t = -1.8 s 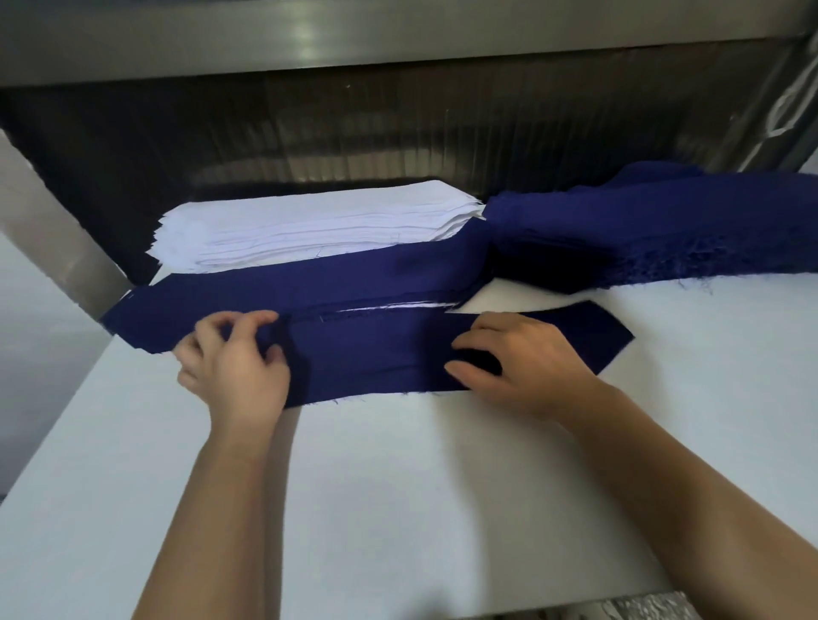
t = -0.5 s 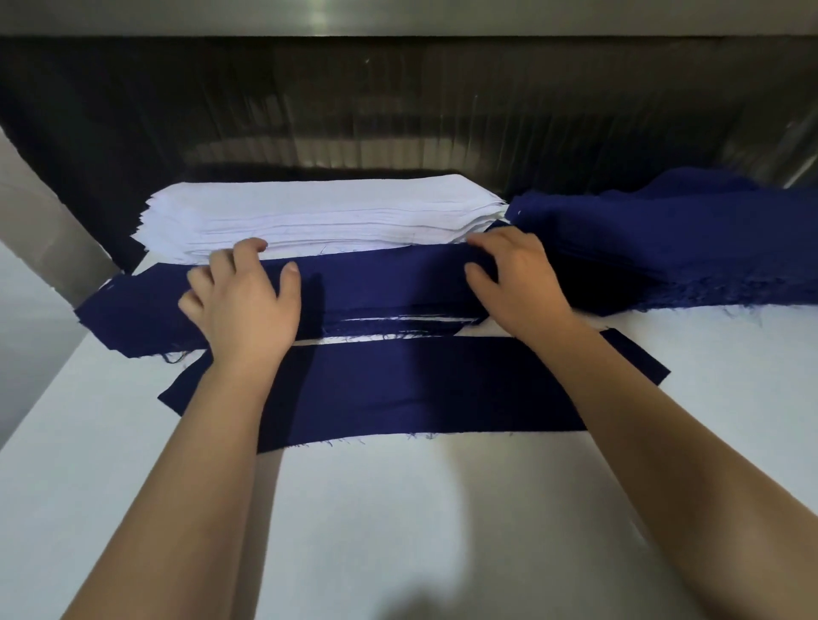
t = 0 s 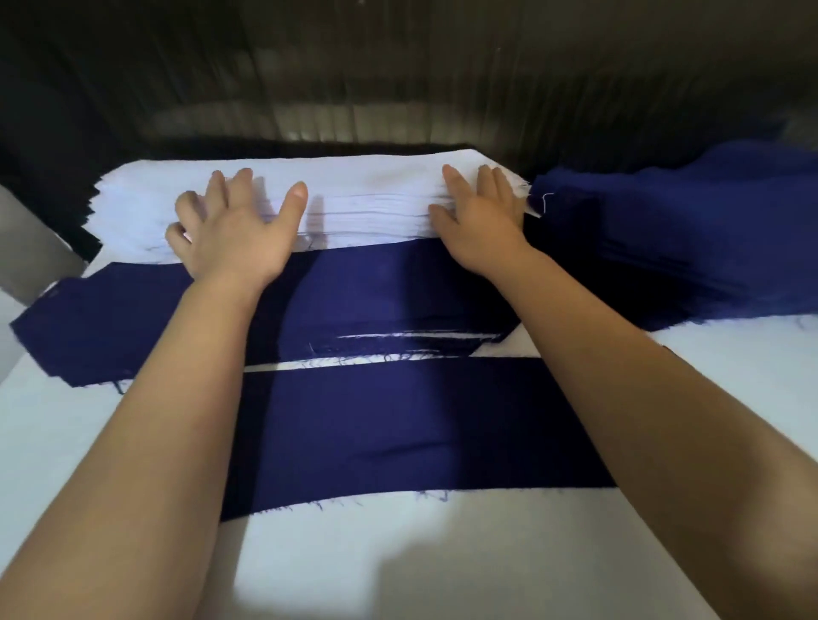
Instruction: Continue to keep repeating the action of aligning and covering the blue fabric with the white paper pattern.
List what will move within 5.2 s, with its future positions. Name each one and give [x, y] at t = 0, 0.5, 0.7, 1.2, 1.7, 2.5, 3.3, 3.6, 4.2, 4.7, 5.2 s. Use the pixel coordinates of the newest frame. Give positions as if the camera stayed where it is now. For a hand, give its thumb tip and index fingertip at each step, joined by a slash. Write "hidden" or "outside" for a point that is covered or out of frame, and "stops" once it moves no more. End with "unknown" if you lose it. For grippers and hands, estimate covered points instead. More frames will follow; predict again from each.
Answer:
white paper pattern: [320, 175] [334, 173] [340, 174] [356, 197] [402, 305] [440, 368] [450, 405] [447, 396] [444, 417] [437, 410] [436, 405]
left hand: [294, 186]/[249, 173] [276, 204]/[243, 181] [246, 196]/[240, 183] [243, 192]/[254, 186] [237, 281]/[261, 259] [259, 398]/[269, 362] [232, 402]/[252, 401] [235, 423]/[269, 406] [244, 404]/[242, 368] [243, 421]/[252, 396] [229, 421]/[243, 391]
right hand: [434, 202]/[449, 162] [454, 195]/[456, 182] [472, 185]/[467, 187] [506, 159]/[501, 161] [594, 241]/[590, 230] [618, 367]/[588, 361] [675, 387]/[651, 383] [662, 397]/[637, 387] [658, 388]/[659, 378] [665, 396]/[652, 387] [688, 386]/[658, 378]

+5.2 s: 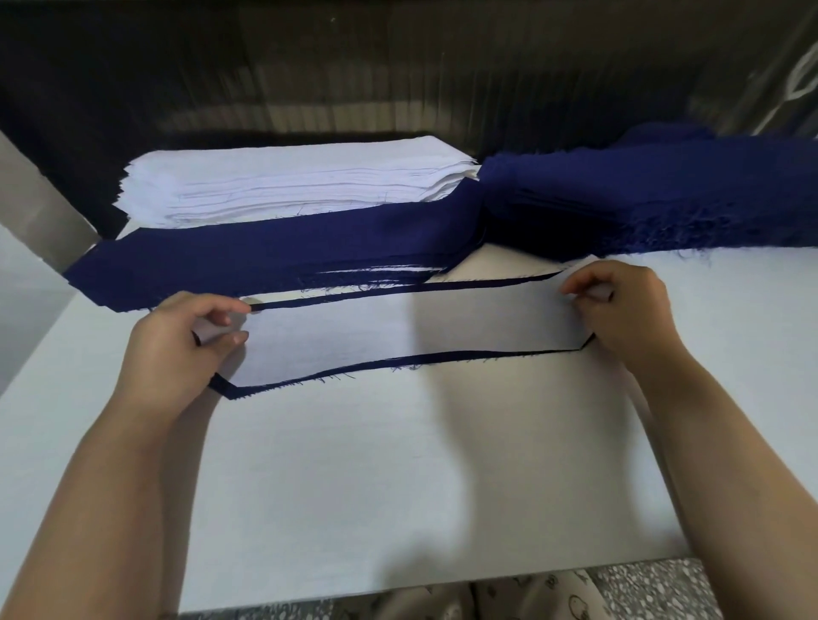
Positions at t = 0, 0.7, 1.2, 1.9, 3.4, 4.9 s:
white paper pattern: [300, 161] [300, 161] [300, 161] [300, 161] [317, 157] [384, 257]
left hand: [238, 332]/[249, 307] [216, 332]/[242, 304] [190, 342]/[241, 306] [283, 337]/[303, 317] [228, 170]/[218, 162] [224, 242]/[245, 235]
right hand: [587, 298]/[562, 291] [595, 300]/[562, 291] [585, 303]/[560, 292] [521, 314]/[513, 298] [425, 150]/[420, 139] [525, 248]/[523, 238]

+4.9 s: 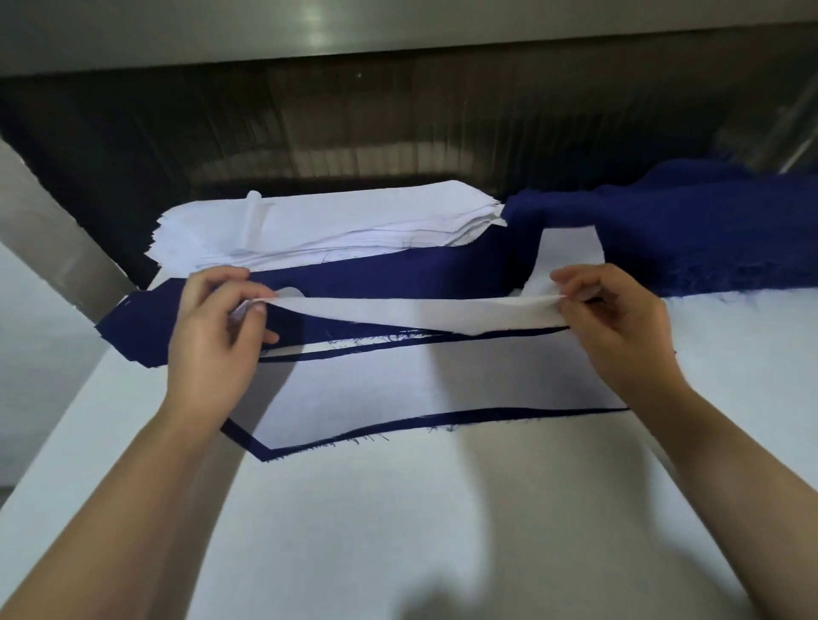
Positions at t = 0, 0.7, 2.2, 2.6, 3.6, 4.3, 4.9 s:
white paper pattern: [415, 313] [436, 387] [436, 388] [437, 386] [445, 379] stops
blue fabric strip: hidden hidden hidden hidden [699, 209] [730, 204] [758, 194]
left hand: [254, 300]/[276, 293] [232, 383]/[266, 375] [245, 393]/[252, 386] [244, 394]/[253, 390] [275, 348]/[300, 339] [494, 263]/[496, 238] [582, 234]/[564, 173]
right hand: [561, 301]/[561, 294] [614, 322]/[602, 322] [623, 344]/[595, 343] [624, 342]/[598, 339] [583, 266]/[582, 233] [603, 219]/[585, 198] [603, 207]/[608, 197]

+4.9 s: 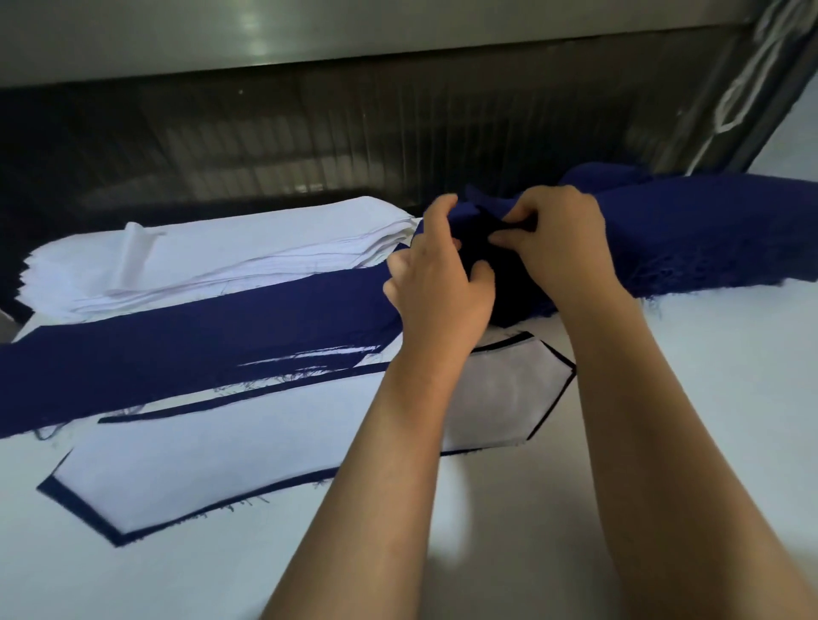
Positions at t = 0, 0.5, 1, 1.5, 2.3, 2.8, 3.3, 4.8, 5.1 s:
blue fabric strip: [633, 208] [646, 204] [656, 205] [509, 232] [325, 359] [315, 421] [320, 424] [341, 419] [347, 425]
left hand: [474, 255]/[449, 192] [507, 183]/[515, 201] [463, 202]/[467, 249] [331, 244]/[346, 258] [80, 403]/[88, 373] [84, 450]/[82, 415] [82, 463]/[80, 418] [110, 468]/[116, 430] [94, 482]/[140, 457]
right hand: [496, 224]/[502, 213] [502, 202]/[494, 197] [498, 219]/[484, 228] [542, 235]/[515, 215] [560, 301]/[539, 281] [563, 385]/[522, 371] [532, 388]/[509, 369] [538, 381]/[539, 328] [548, 390]/[506, 342]

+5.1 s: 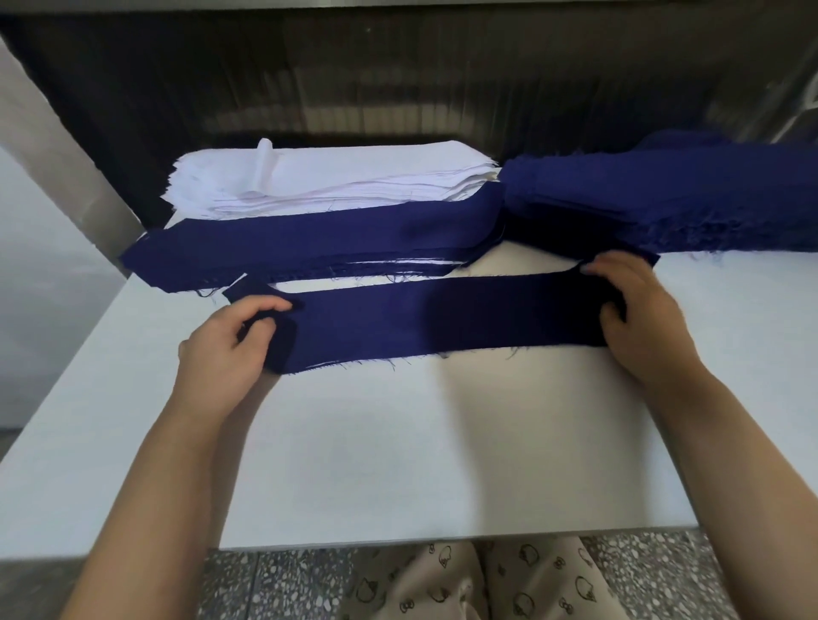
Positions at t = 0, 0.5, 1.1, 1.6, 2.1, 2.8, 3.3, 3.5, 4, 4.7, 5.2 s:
blue fabric strip: [441, 316] [434, 316] [368, 242] [334, 235] [347, 235] [321, 236] stops
blue fabric strip: hidden hidden hidden hidden [670, 176] [670, 176] [703, 178] [707, 176] [694, 174] [509, 220] [423, 303]
left hand: [266, 316]/[295, 306] [277, 327]/[295, 312] [203, 240]/[180, 211] [198, 231]/[156, 204] [268, 239]/[212, 235] [449, 224]/[427, 191] [534, 230]/[529, 188] [542, 220]/[526, 171] [511, 202]/[537, 151] [373, 235]/[370, 210] [253, 309]/[267, 272]
right hand: [615, 308]/[584, 265] [609, 308]/[576, 298] [533, 239]/[504, 239] [473, 224]/[450, 220] [477, 225]/[471, 208] [558, 176]/[559, 150] [594, 178]/[578, 139] [586, 158]/[575, 148] [534, 169]/[515, 155] [545, 245]/[544, 242] [452, 315]/[457, 316]

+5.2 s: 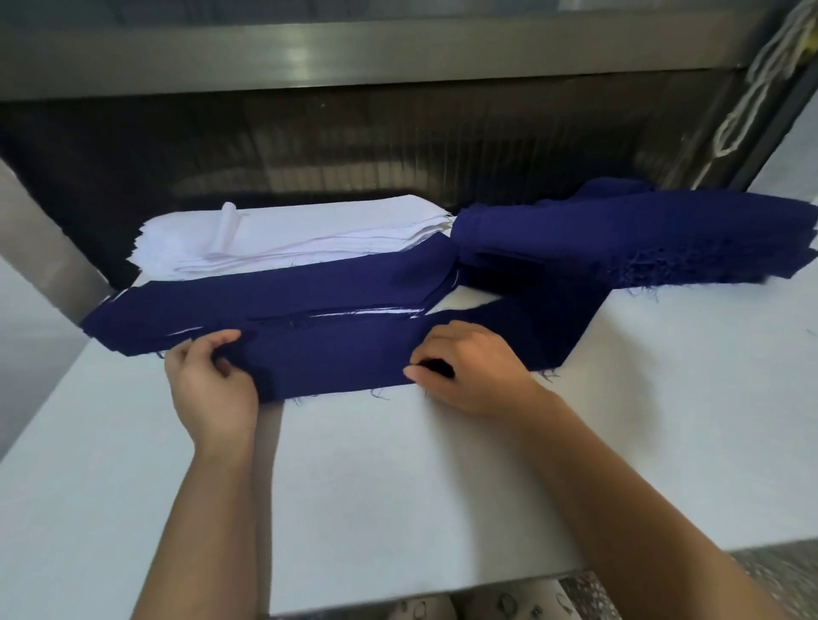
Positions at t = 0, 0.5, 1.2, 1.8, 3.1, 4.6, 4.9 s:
blue fabric strip: [383, 352] [390, 360] [393, 372] [402, 400] stops
white paper pattern: [294, 224] [294, 224] [294, 224] [294, 224] [333, 242] [392, 360] [391, 362]
left hand: [211, 370]/[227, 332] [274, 359]/[260, 344] [262, 362]/[238, 340] [243, 288]/[220, 267] [234, 253]/[237, 252] [238, 367]/[238, 339] [218, 382]/[251, 351]
right hand: [407, 364]/[414, 364] [455, 343]/[447, 328] [466, 335]/[459, 324] [394, 247]/[402, 212] [442, 196]/[434, 185] [568, 335]/[533, 336] [544, 325]/[528, 333]

